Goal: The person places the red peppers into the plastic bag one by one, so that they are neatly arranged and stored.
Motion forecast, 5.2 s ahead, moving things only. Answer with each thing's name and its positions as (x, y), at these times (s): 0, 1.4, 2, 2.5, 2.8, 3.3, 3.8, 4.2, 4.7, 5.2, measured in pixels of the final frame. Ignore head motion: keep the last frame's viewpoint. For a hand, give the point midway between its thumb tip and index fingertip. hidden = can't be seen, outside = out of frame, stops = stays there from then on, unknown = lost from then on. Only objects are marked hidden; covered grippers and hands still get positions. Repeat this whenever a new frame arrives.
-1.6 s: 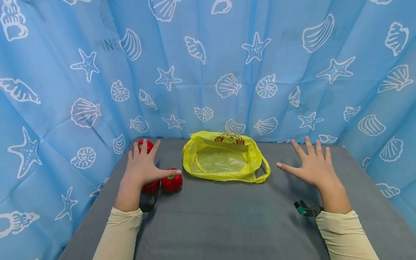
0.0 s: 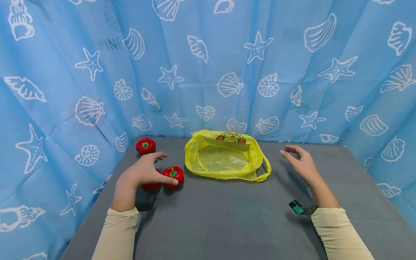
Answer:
red bell pepper: (151, 186) (151, 179) (149, 176) (152, 160) (165, 155) (195, 154) (217, 155) (227, 154) (235, 155) (237, 158)
left hand: (175, 168) (156, 177) (154, 173) (157, 158) (170, 155) (200, 153) (223, 154) (233, 154) (242, 154) (243, 157)
right hand: (287, 148) (260, 152) stops

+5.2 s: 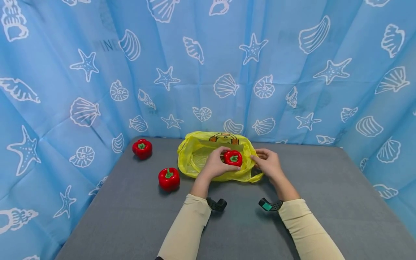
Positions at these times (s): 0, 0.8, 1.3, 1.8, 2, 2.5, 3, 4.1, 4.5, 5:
left hand: (239, 158) (240, 157) (235, 156) (226, 155) (217, 157) (186, 158) (168, 168) (176, 179) stops

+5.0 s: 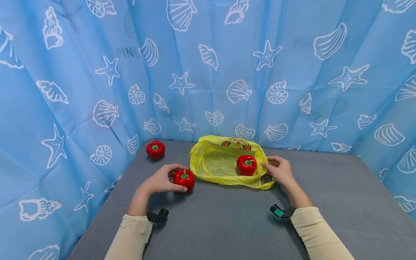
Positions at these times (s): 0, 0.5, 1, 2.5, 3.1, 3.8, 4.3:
red bell pepper: (184, 180) (191, 171) (213, 160) (228, 164) stops
left hand: (190, 178) (197, 171) (220, 160) (234, 162) (237, 164) (234, 161) (211, 152)

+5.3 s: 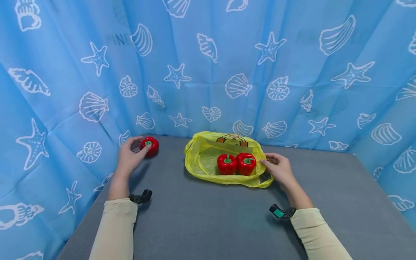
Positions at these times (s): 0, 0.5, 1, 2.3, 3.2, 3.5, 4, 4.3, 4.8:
red bell pepper: (150, 147) (150, 147) (149, 147) (154, 146) (158, 143) (161, 143) (164, 143) (168, 144) (176, 147)
left hand: (150, 142) (148, 143) (149, 144) (155, 144) (159, 141) (162, 141) (165, 142) (169, 143) (178, 146)

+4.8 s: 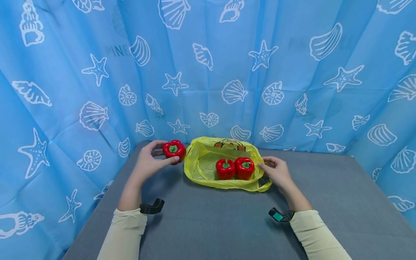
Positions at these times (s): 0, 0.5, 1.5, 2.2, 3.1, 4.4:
red bell pepper: (174, 152) (182, 154) (201, 160) (206, 165) (207, 168) (207, 170)
left hand: (176, 151) (184, 154) (204, 159) (209, 163) (209, 166) (210, 168)

